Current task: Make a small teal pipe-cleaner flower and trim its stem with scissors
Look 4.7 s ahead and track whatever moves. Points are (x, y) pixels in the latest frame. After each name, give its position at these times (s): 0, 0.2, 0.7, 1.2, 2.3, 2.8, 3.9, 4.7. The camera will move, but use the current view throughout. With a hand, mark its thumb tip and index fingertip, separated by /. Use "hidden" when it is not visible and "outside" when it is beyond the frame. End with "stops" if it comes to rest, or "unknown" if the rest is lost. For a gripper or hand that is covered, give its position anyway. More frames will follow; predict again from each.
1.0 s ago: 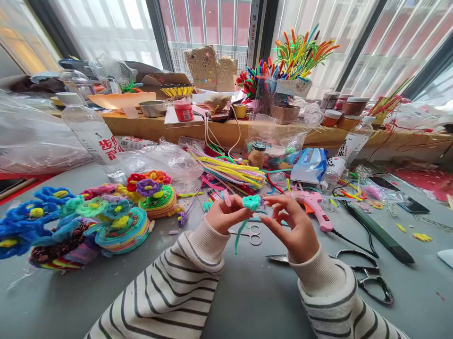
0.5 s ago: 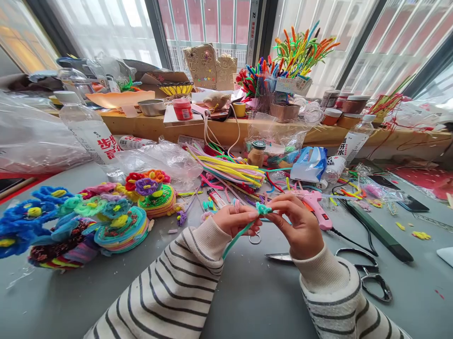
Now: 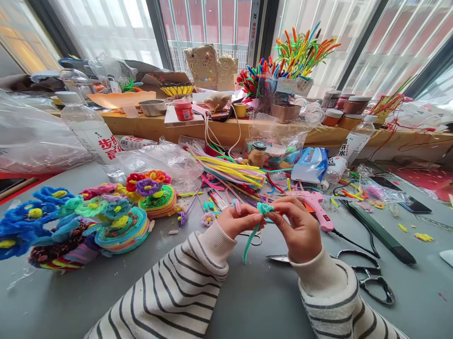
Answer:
teal pipe-cleaner flower: (263, 211) (263, 212) (261, 212) (259, 214) (251, 211) (250, 210) (240, 187) (223, 180)
left hand: (262, 218)/(260, 219) (264, 221)/(262, 222) (266, 220)/(261, 218) (259, 218)/(262, 216) (257, 214)/(255, 215) (258, 219)/(256, 215) (250, 202)/(244, 201) (234, 189)/(229, 189)
right hand: (270, 213)/(269, 212) (271, 214)/(269, 212) (269, 217)/(264, 215) (269, 222)/(267, 217) (252, 227)/(254, 233) (255, 227)/(258, 233) (251, 229)/(254, 234) (262, 248)/(262, 246)

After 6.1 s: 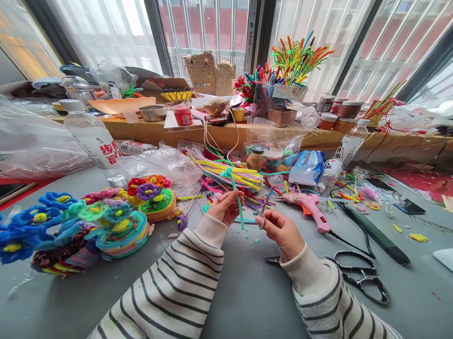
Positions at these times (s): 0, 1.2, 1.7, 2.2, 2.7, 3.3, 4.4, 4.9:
teal pipe-cleaner flower: (232, 181) (243, 178) (242, 182) (230, 183) (236, 182) (230, 174) (235, 183) (222, 181)
small silver scissors: (263, 210) (266, 214) (260, 216) (251, 228) (248, 243) (246, 236) (244, 244) (246, 239)
left hand: (239, 191)/(240, 194) (257, 201)/(254, 199) (251, 200)/(250, 203) (244, 195)/(243, 201) (248, 198)/(243, 208) (241, 192)/(240, 193) (241, 194)/(241, 197) (231, 186)/(232, 189)
right hand: (257, 219)/(259, 222) (251, 225)/(251, 228) (250, 227)/(247, 236) (251, 247)/(246, 264) (260, 262)/(246, 278) (244, 249)/(255, 275) (249, 264)/(244, 275) (242, 251)/(257, 272)

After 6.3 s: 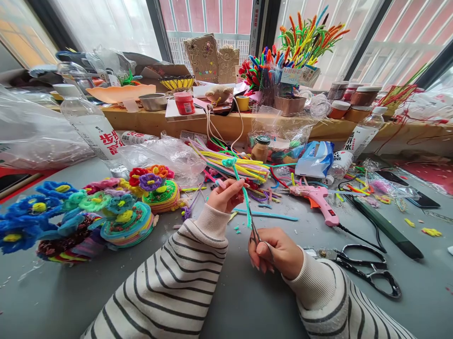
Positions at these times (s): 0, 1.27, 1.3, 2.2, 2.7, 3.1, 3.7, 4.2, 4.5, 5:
teal pipe-cleaner flower: (236, 173) (240, 177) (240, 177) (230, 171) (248, 180) (243, 178) (239, 177) (236, 175) (245, 179) (249, 182)
small silver scissors: (255, 233) (254, 228) (254, 227) (255, 221) (254, 232) (254, 228) (255, 228) (260, 216) (270, 212) (272, 215)
left hand: (246, 182)/(246, 186) (249, 185)/(247, 190) (248, 184)/(246, 189) (241, 181)/(240, 186) (255, 191)/(254, 198) (250, 188)/(250, 193) (249, 187)/(247, 190) (246, 184)/(245, 189) (253, 190)/(254, 195) (253, 190)/(255, 194)
right hand: (256, 245)/(256, 269) (254, 241)/(261, 268) (254, 240)/(261, 268) (254, 235)/(263, 262) (261, 249)/(249, 265) (253, 243)/(256, 264) (253, 238)/(259, 264) (255, 227)/(260, 256) (254, 225)/(253, 236) (251, 230)/(250, 237)

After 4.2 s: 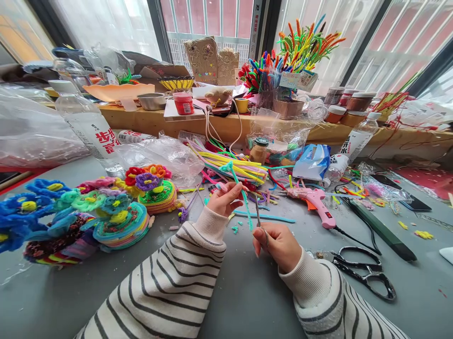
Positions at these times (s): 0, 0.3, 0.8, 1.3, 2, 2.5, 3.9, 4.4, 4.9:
teal pipe-cleaner flower: (234, 176) (244, 180) (247, 184) (238, 187) (248, 189) (245, 188) (239, 182) (240, 181) (246, 185)
small silver scissors: (258, 218) (268, 213) (270, 217) (274, 216) (280, 209) (279, 210) (259, 232) (260, 234) (261, 235)
left hand: (245, 185)/(244, 190) (251, 192)/(252, 196) (251, 191)/(253, 196) (239, 182)/(242, 186) (253, 193)/(253, 191) (259, 199)/(258, 204) (246, 186)/(244, 191) (246, 185)/(245, 190) (252, 190)/(251, 197)
right hand: (253, 228)/(258, 258) (252, 227)/(251, 238) (250, 231)/(248, 239) (258, 235)/(256, 244) (260, 225)/(259, 229) (263, 220)/(259, 229) (255, 247)/(263, 264) (272, 251)/(260, 272) (263, 254)/(264, 271)

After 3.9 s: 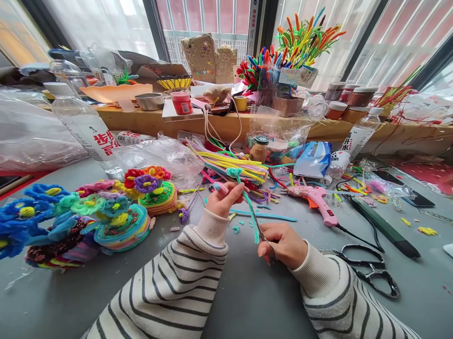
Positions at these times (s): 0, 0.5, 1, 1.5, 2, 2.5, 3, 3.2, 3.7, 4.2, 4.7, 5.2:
teal pipe-cleaner flower: (239, 182) (240, 181) (246, 185) (246, 185) (252, 196) (248, 186) (243, 186) (244, 186) (248, 190) (242, 187) (247, 191) (252, 194)
small silver scissors: (260, 232) (261, 234) (262, 235) (266, 217) (273, 213) (281, 214) (265, 221) (259, 230) (256, 237) stops
left hand: (246, 186)/(245, 191) (246, 185)/(245, 190) (252, 190)/(251, 196) (252, 192)/(252, 199) (255, 203)/(251, 207) (252, 193)/(253, 195) (244, 186)/(244, 187) (243, 186)/(242, 187) (249, 191)/(247, 192) (242, 186)/(241, 187) (248, 192)/(245, 195) (251, 194)/(248, 197)
right hand: (257, 248)/(265, 264) (273, 252)/(262, 272) (265, 255)/(266, 271) (261, 231)/(267, 259) (266, 218)/(265, 247) (255, 228)/(259, 235) (270, 237)/(256, 258) (269, 255)/(251, 274) (260, 259)/(255, 276) (248, 251)/(266, 271) (258, 263)/(257, 276) (265, 259)/(259, 278)

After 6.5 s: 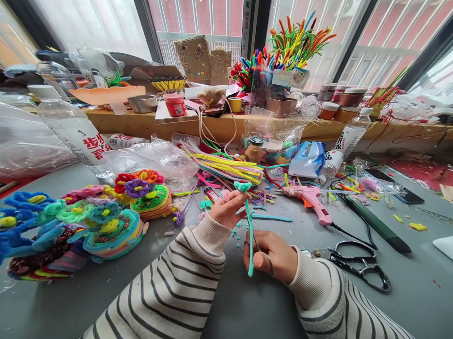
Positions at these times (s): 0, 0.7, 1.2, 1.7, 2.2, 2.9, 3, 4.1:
teal pipe-cleaner flower: (245, 194) (241, 191) (241, 192) (239, 190) (233, 186) (246, 195) (241, 191) (248, 187)
small silver scissors: (253, 238) (255, 233) (253, 240) (252, 238) (252, 234) (249, 241) (251, 239) (270, 223)
left hand: (244, 196)/(242, 198) (240, 193)/(239, 195) (241, 193)/(240, 195) (240, 189)/(239, 194) (232, 185)/(234, 188) (245, 197)/(243, 201) (240, 192)/(240, 196) (251, 200)/(252, 196)
right hand: (258, 259)/(250, 272) (248, 250)/(263, 273) (264, 272)/(248, 286) (254, 262)/(256, 282) (245, 256)/(256, 278) (247, 267)/(246, 282) (242, 261)/(246, 279) (247, 239)/(245, 250)

